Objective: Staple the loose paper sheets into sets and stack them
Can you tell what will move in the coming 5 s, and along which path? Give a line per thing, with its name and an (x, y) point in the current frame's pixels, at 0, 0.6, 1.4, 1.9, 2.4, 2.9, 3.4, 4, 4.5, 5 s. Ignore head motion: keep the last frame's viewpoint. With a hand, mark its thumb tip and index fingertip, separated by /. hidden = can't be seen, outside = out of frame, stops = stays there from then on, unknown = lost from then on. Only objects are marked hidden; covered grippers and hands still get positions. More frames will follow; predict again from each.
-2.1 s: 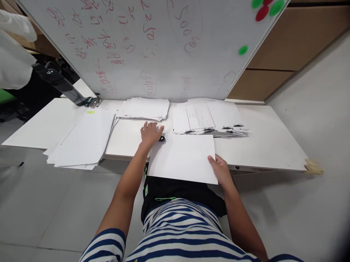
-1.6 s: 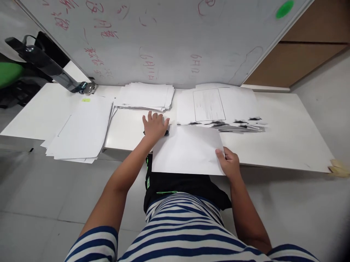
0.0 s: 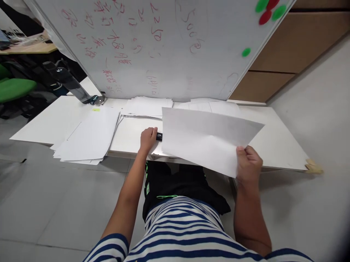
white paper set: (207, 140) (166, 131) hidden hidden (95, 131) stops
left hand: (156, 127)/(156, 135) (161, 160)/(158, 154) unknown
right hand: (239, 147)/(242, 159) (177, 159)/(178, 156) (127, 180)/(125, 176) (169, 163)/(167, 163) (186, 162)/(184, 164) (197, 150)/(197, 159) (198, 144)/(197, 150) (187, 131)/(189, 122) (192, 126)/(187, 125) (193, 123)/(189, 125)

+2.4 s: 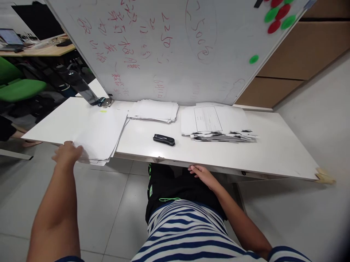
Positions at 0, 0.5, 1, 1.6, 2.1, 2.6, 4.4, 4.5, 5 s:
white paper set: (205, 119) (205, 119) (205, 119) (205, 119) (204, 119) (203, 120) hidden (210, 147) (211, 146)
left hand: (80, 144)/(71, 144) (124, 140)/(122, 137) (163, 143)/(157, 135) (164, 144)/(158, 135) (164, 144)/(158, 135) (164, 144)/(158, 135) (99, 108)/(95, 108) (101, 108)/(97, 107) (104, 107)/(98, 104)
right hand: (191, 166)/(188, 168) (202, 154)/(203, 163) (203, 149)/(202, 154) (192, 135)/(194, 126) (198, 131)/(192, 129) (198, 127)/(194, 129) unknown

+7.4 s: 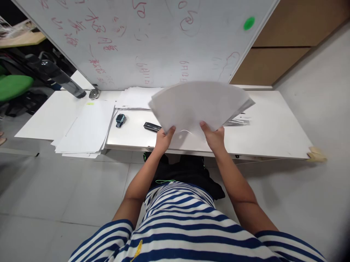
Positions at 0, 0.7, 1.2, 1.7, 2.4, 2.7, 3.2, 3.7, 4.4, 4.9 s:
white paper set: (194, 113) (193, 119) (211, 115) (209, 114) (209, 115) (209, 115) (209, 135) (196, 150) (189, 151) (191, 152)
left hand: (175, 126)/(175, 130) (179, 139)/(182, 136) (122, 121)/(118, 115) (124, 122)/(119, 120) (123, 122)/(119, 118) (125, 122)/(119, 116) (154, 137)/(151, 122) (158, 130)/(157, 123) (167, 115)/(165, 114) (169, 118)/(167, 118)
right hand: (200, 123)/(203, 120) (210, 144)/(211, 141) (222, 139)/(223, 138) (222, 139)/(222, 139) (222, 139)/(222, 138) (221, 140)/(222, 139) (227, 151)/(228, 150) (222, 159)/(221, 155) (213, 156)/(211, 152) (211, 157)/(210, 153)

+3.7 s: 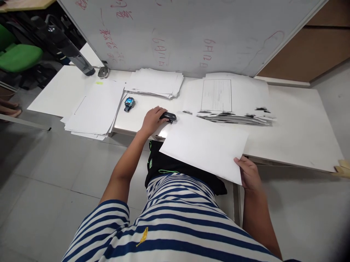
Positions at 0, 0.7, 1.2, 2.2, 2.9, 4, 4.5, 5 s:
white paper set: (207, 146) (198, 146) (200, 147) (272, 133) (168, 110) (101, 108) (95, 108) (95, 108)
left hand: (168, 119)/(168, 112) (179, 104)/(177, 102) (181, 107)/(178, 107) (174, 137)/(183, 127) (142, 134)/(143, 132) (93, 104)/(81, 101) (140, 118)/(135, 115) (142, 118)/(134, 113)
right hand: (234, 159)/(232, 154) (224, 154)/(222, 149) (221, 155)/(219, 151) (244, 147)/(243, 140) (169, 161)/(169, 158) (195, 134)/(196, 129) (195, 135)/(195, 131) (194, 136)/(193, 131)

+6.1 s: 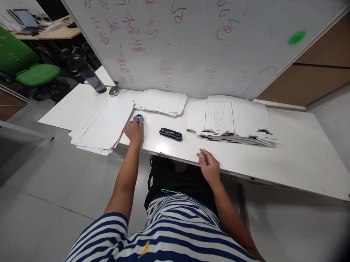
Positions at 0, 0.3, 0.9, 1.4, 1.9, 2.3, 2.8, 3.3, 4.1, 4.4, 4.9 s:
left hand: (141, 122)/(137, 118) (141, 122)/(138, 118) (142, 121)/(137, 117) (142, 122)/(137, 116) (142, 122)/(137, 116) (143, 122)/(136, 115) (146, 113)/(137, 103) (143, 119)/(136, 109) (142, 118)/(138, 115) (143, 118)/(135, 111) (149, 115)/(146, 109)

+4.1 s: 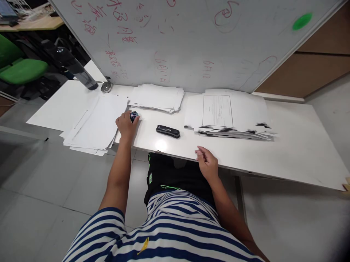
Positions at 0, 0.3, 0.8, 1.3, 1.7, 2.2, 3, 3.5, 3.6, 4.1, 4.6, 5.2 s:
white paper set: (215, 111) (215, 111) (215, 111) (215, 111) (215, 111) (215, 111) (215, 111) (214, 109) (215, 109) (249, 111) (252, 85) (229, 113)
left hand: (137, 116)/(133, 113) (138, 116)/(129, 108) (144, 113)/(141, 106) (172, 133)/(170, 124) (151, 122)/(137, 113) (131, 117)/(120, 110) (137, 115)/(129, 111) (172, 134)/(169, 124) (172, 134)/(169, 124) (204, 135)/(204, 125) (212, 137)/(217, 131) (212, 128)/(217, 128)
right hand: (198, 152)/(197, 147) (198, 152)/(197, 147) (198, 152)/(196, 146) (213, 133)/(213, 124) (211, 129)/(217, 118) unknown

